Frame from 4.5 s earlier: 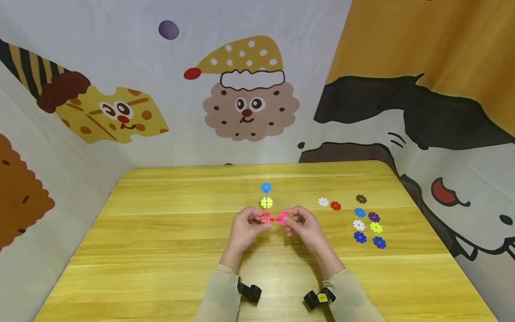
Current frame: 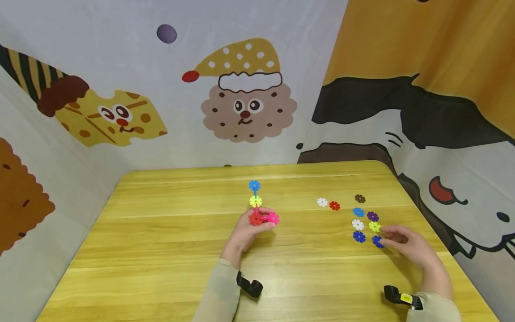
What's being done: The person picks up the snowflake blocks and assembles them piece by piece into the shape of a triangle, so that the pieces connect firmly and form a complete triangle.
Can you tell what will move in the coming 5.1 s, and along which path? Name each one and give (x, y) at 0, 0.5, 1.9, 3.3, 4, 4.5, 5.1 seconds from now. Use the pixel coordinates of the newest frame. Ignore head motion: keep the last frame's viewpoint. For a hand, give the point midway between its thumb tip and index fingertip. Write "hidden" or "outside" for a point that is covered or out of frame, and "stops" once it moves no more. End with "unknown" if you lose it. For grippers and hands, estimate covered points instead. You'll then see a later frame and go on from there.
dark blue snowflake block: (378, 241) (378, 240) (294, 218) (279, 216) stops
right hand: (383, 237) (381, 243) (297, 219) (283, 218) (331, 213) (380, 225) (380, 227)

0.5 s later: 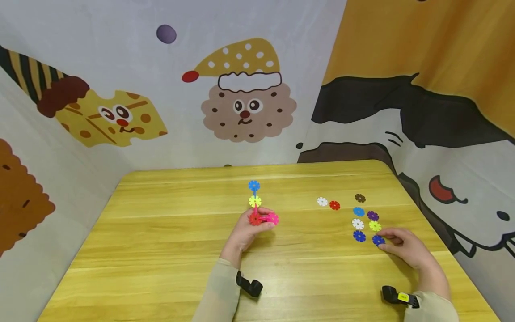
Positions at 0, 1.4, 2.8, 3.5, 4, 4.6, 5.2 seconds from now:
dark blue snowflake block: (378, 240) (294, 218) (278, 216) (277, 215) (276, 215) stops
right hand: (381, 242) (297, 219) (283, 218) (331, 213) (380, 224) stops

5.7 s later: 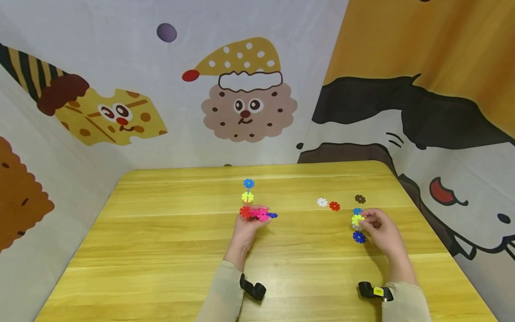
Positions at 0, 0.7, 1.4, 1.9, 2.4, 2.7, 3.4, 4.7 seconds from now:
multicolored snowflake block assembly: (246, 207) (245, 207) (245, 205) (245, 205) (240, 212) (241, 211) (238, 210) (235, 210)
pink snowflake block: (262, 215) (261, 215) (261, 213) (261, 213) (257, 217) (258, 217) (255, 217) (251, 218)
dark blue snowflake block: (272, 215) (271, 215) (270, 214) (269, 213) (266, 217) (266, 217) (264, 218) (261, 219)
yellow snowflake block: (358, 220) (285, 216) (279, 217) (277, 217) (275, 216) (275, 218) (273, 219) (270, 220)
right hand: (364, 219) (289, 215) (282, 216) (280, 215) (283, 214) (283, 215) (348, 208) (374, 216)

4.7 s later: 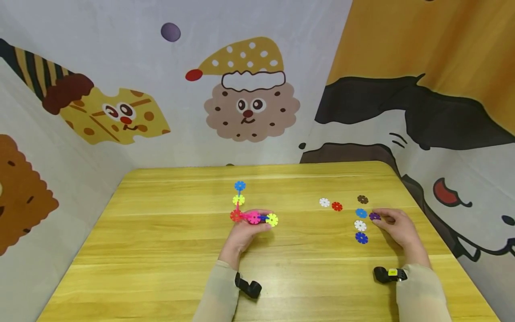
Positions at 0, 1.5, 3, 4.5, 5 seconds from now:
multicolored snowflake block assembly: (237, 209) (238, 209) (241, 205) (254, 223) (253, 226)
pink snowflake block: (253, 217) (255, 217) (256, 215) (271, 228) (269, 231)
dark blue snowflake block: (263, 218) (264, 217) (266, 215) (279, 228) (277, 231)
yellow snowflake block: (272, 219) (273, 219) (275, 216) (287, 225) (285, 228)
purple snowflake block: (375, 216) (303, 219) (285, 218) (296, 224) (293, 227)
left hand: (273, 222) (273, 220) (276, 219) (255, 196) (256, 200)
right hand: (377, 217) (307, 218) (286, 222) (298, 226) (297, 228)

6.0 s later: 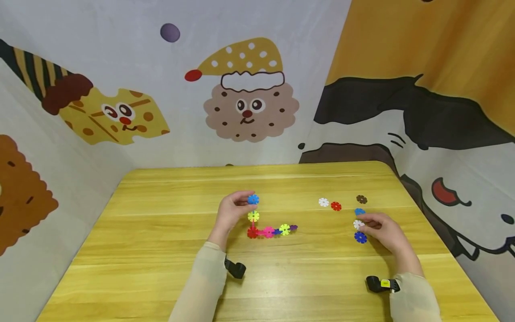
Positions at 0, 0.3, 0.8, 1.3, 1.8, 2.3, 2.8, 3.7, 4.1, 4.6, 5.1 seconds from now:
white snowflake block: (359, 224) (359, 223) (360, 221) (317, 211) (275, 206) (263, 199) stops
right hand: (361, 224) (360, 225) (360, 219) (320, 211) (278, 205) (266, 200) (267, 200) (283, 201) (318, 199) (359, 205) (363, 212)

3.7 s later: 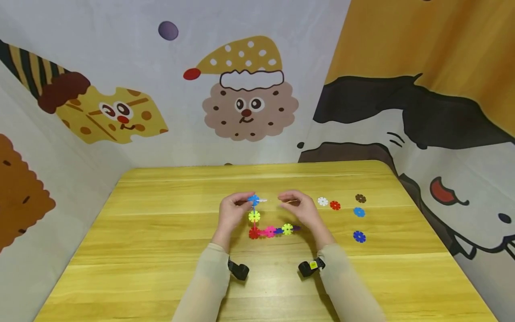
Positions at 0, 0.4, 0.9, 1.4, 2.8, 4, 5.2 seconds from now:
light blue snowflake block: (359, 212) (359, 212) (359, 212) (360, 211) (323, 206) (271, 200) (270, 201)
right hand: (282, 200) (317, 198) (358, 205) (362, 211) (326, 205) (273, 197) (271, 197)

